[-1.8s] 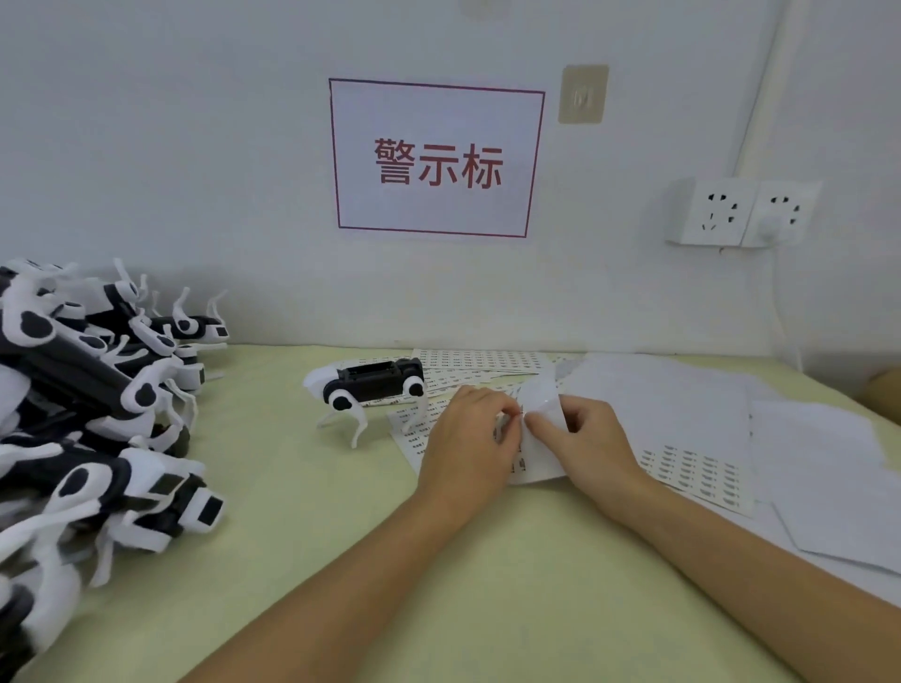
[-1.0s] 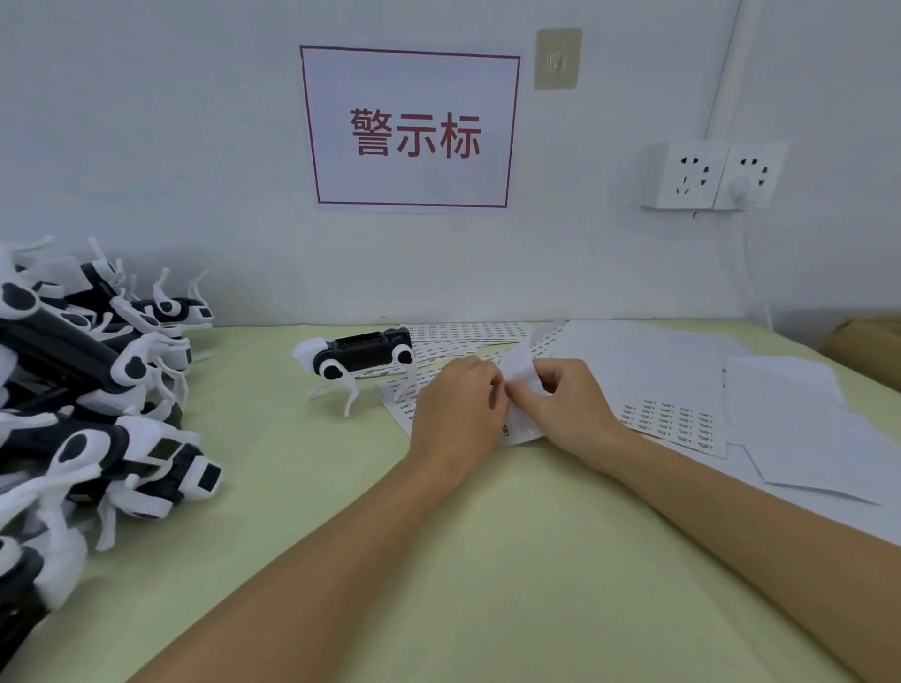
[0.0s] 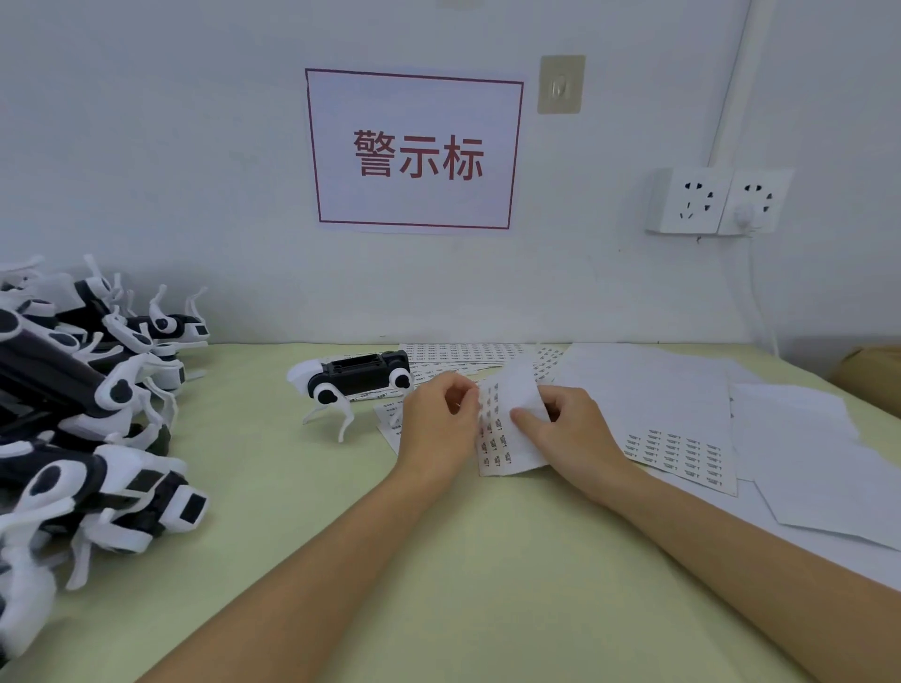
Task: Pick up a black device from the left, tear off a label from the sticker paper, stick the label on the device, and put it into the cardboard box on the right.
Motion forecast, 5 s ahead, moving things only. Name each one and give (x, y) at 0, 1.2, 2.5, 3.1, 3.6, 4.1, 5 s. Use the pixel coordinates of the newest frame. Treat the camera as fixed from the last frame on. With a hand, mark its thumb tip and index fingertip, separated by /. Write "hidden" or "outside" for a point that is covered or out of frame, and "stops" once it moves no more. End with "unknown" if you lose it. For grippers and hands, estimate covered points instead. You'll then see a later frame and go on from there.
black and white robot dog: (355, 377) (355, 377) (355, 377) (373, 370) (402, 347) (464, 395) (455, 395)
small white label: (476, 390) (486, 397) (505, 403) (505, 404) (504, 405) (510, 398) (470, 362)
left hand: (469, 389)/(481, 396) (472, 403)/(492, 390) (498, 400)/(503, 402) (361, 394)/(370, 352) (428, 350)/(400, 323) (482, 402)/(465, 347) (478, 397)/(467, 337)
right hand: (515, 409)/(509, 420) (510, 427)/(486, 398) (509, 403)/(508, 411) (507, 400)/(504, 411) (508, 400)/(504, 414) (514, 397)/(515, 405) (470, 365)/(474, 373)

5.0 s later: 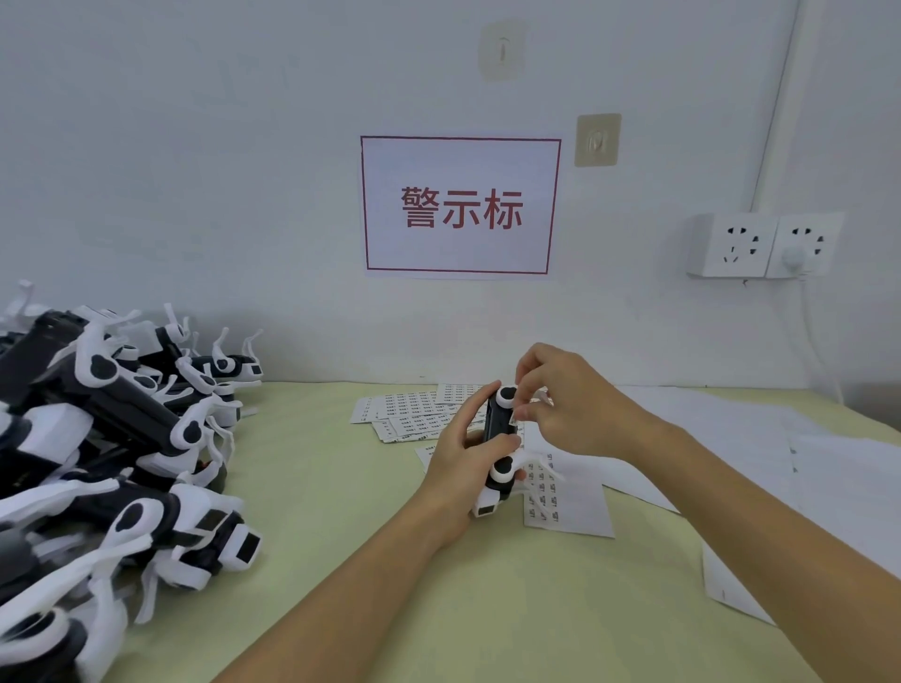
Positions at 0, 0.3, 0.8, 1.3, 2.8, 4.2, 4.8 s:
small white label: (512, 408) (509, 410) (506, 413) (504, 412) (504, 413) (489, 419) (488, 420)
left hand: (521, 444)/(509, 383) (519, 441)/(506, 382) (517, 440)/(503, 380) (514, 439)/(502, 382) (516, 420)/(503, 384) (491, 411)/(489, 391) (496, 427)/(490, 391)
right hand: (512, 410)/(516, 419) (508, 407)/(510, 417) (504, 411)/(510, 422) (507, 407)/(509, 419) (501, 403)/(504, 406) (507, 386)/(510, 387) (505, 383)/(512, 385)

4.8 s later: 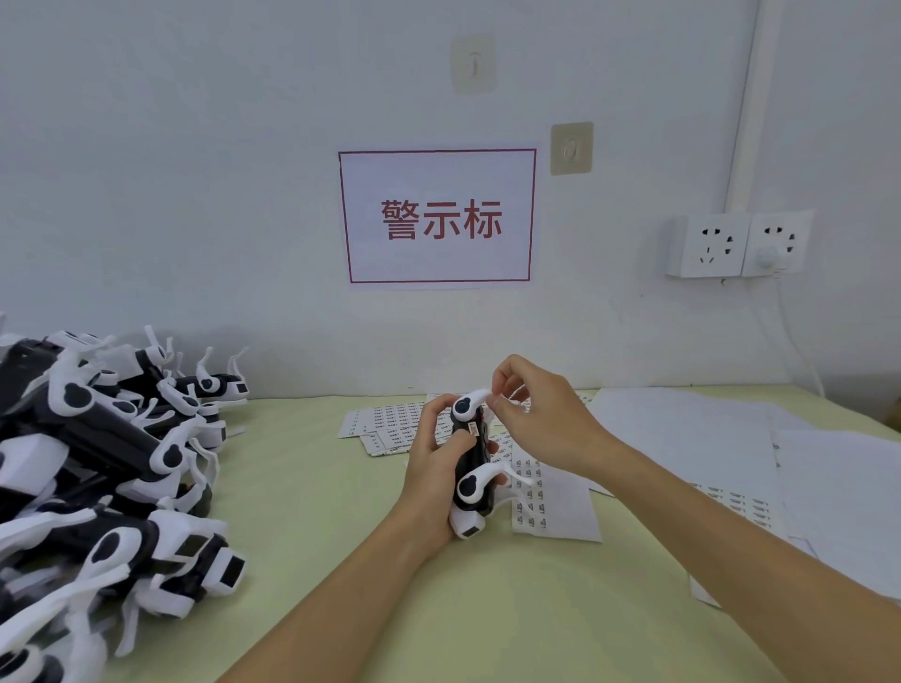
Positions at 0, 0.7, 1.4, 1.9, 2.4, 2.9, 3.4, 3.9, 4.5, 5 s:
black and white robot dog: (472, 458) (474, 459) (505, 426) (486, 412) (484, 437) (489, 440) stops
small white label: (473, 430) (494, 413) (514, 397) (497, 392) (504, 423) (512, 431) stops
left hand: (481, 436)/(474, 400) (482, 435)/(477, 402) (498, 420)/(488, 417) (444, 405)/(458, 426) (442, 433)/(450, 441) (447, 434)/(454, 445) (450, 435)/(454, 448) (451, 424)/(455, 441) stops
right hand: (488, 392)/(494, 394) (482, 387)/(461, 372) (551, 373)/(506, 385) (514, 387)/(507, 392) (508, 399)/(504, 423) (509, 437)/(507, 443) (508, 435)/(514, 442) (509, 433)/(515, 442) (508, 440)/(517, 443) (518, 446)/(510, 446)

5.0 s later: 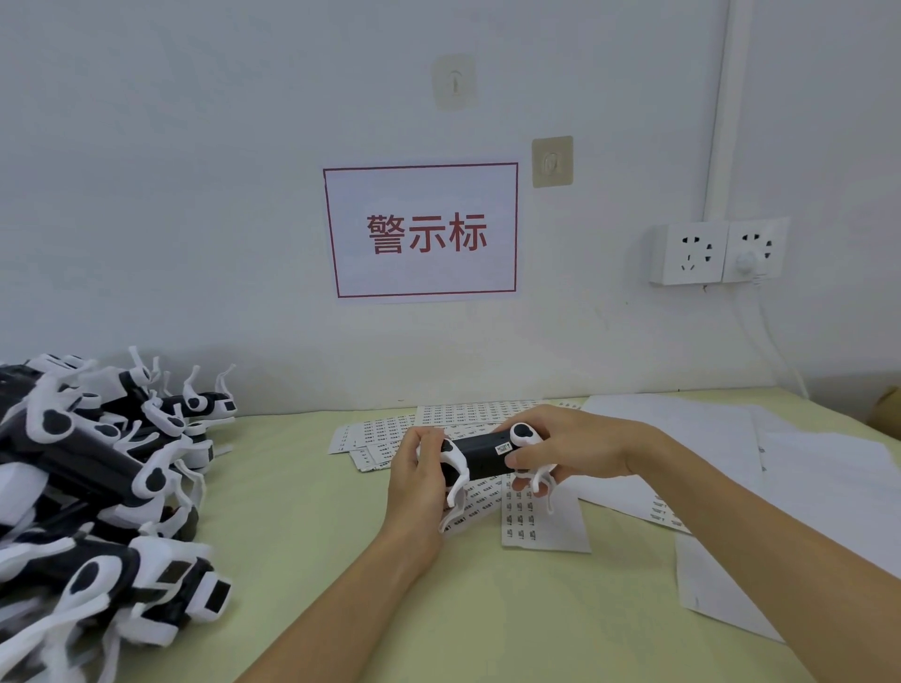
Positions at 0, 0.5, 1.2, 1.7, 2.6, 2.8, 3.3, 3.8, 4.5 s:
black and white robot dog: (480, 455) (486, 440) (488, 426) (486, 430) (628, 365) (727, 356) outside outside outside
small white label: (503, 448) (511, 437) (518, 429) (512, 441) (653, 359) (746, 352) outside hidden hidden
left hand: (437, 442)/(446, 454) (444, 425)/(447, 438) (454, 419)/(461, 429) (453, 440)/(466, 424) (521, 513)/(552, 519) (522, 521)/(569, 524) (736, 539)/(738, 536) (814, 546)/(824, 513) (813, 572)/(819, 591)
right hand: (506, 458)/(499, 458) (516, 448)/(490, 435) (515, 419)/(500, 405) (516, 446)/(504, 396) (664, 351)/(650, 374) (763, 350)/(745, 368) outside outside outside

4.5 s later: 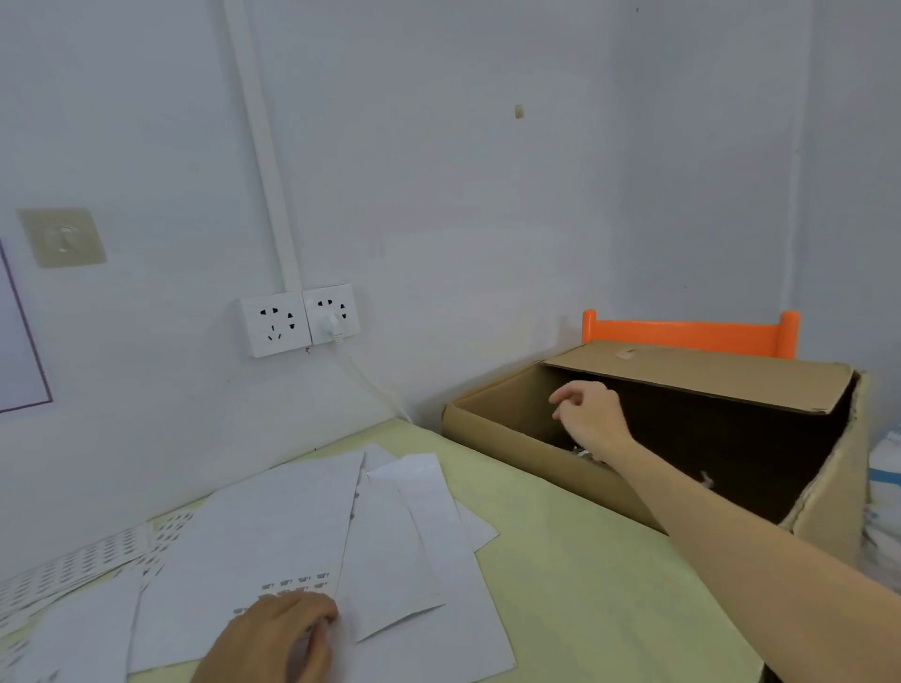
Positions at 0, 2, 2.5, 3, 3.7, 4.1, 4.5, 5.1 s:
narrow white sticker sheet: (77, 638) (77, 638) (77, 638) (77, 638) (77, 638) (62, 668) (49, 660) (201, 611)

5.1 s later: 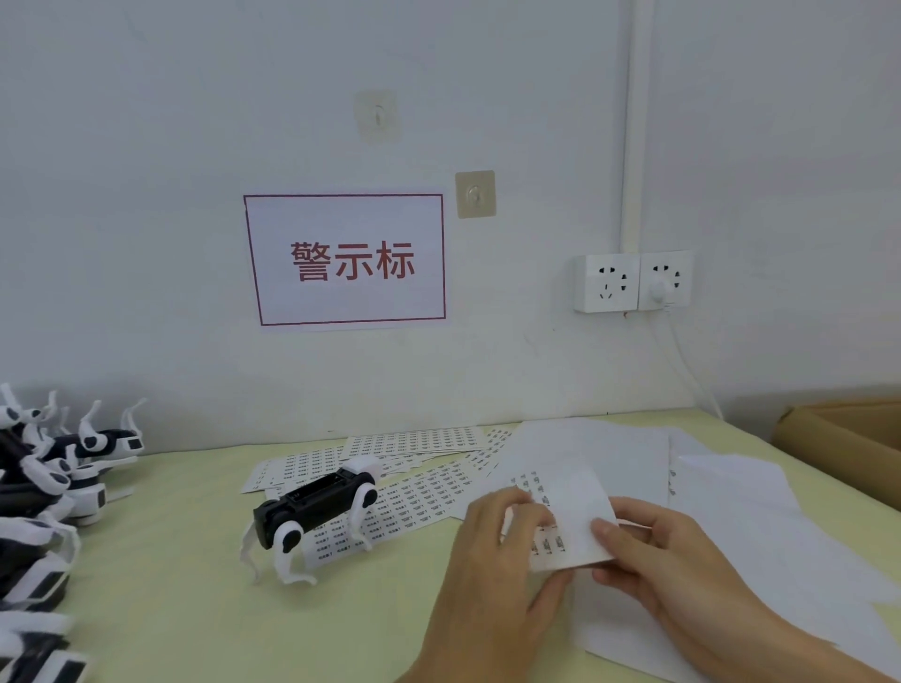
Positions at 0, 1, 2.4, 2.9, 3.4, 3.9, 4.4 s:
narrow white sticker sheet: (556, 514) (591, 521) (595, 531) stops
left hand: (580, 571)/(561, 524) (567, 559)/(564, 561) (557, 562)/(554, 561) (553, 559)/(553, 561) (560, 577)/(552, 560) (562, 569)/(558, 559) (550, 562)/(549, 560)
right hand: (590, 526)/(568, 516) (565, 570)/(565, 593) (560, 577)/(576, 604) (561, 576)/(563, 600) (563, 584)/(594, 617) (561, 582)/(563, 602) (560, 582)/(559, 603)

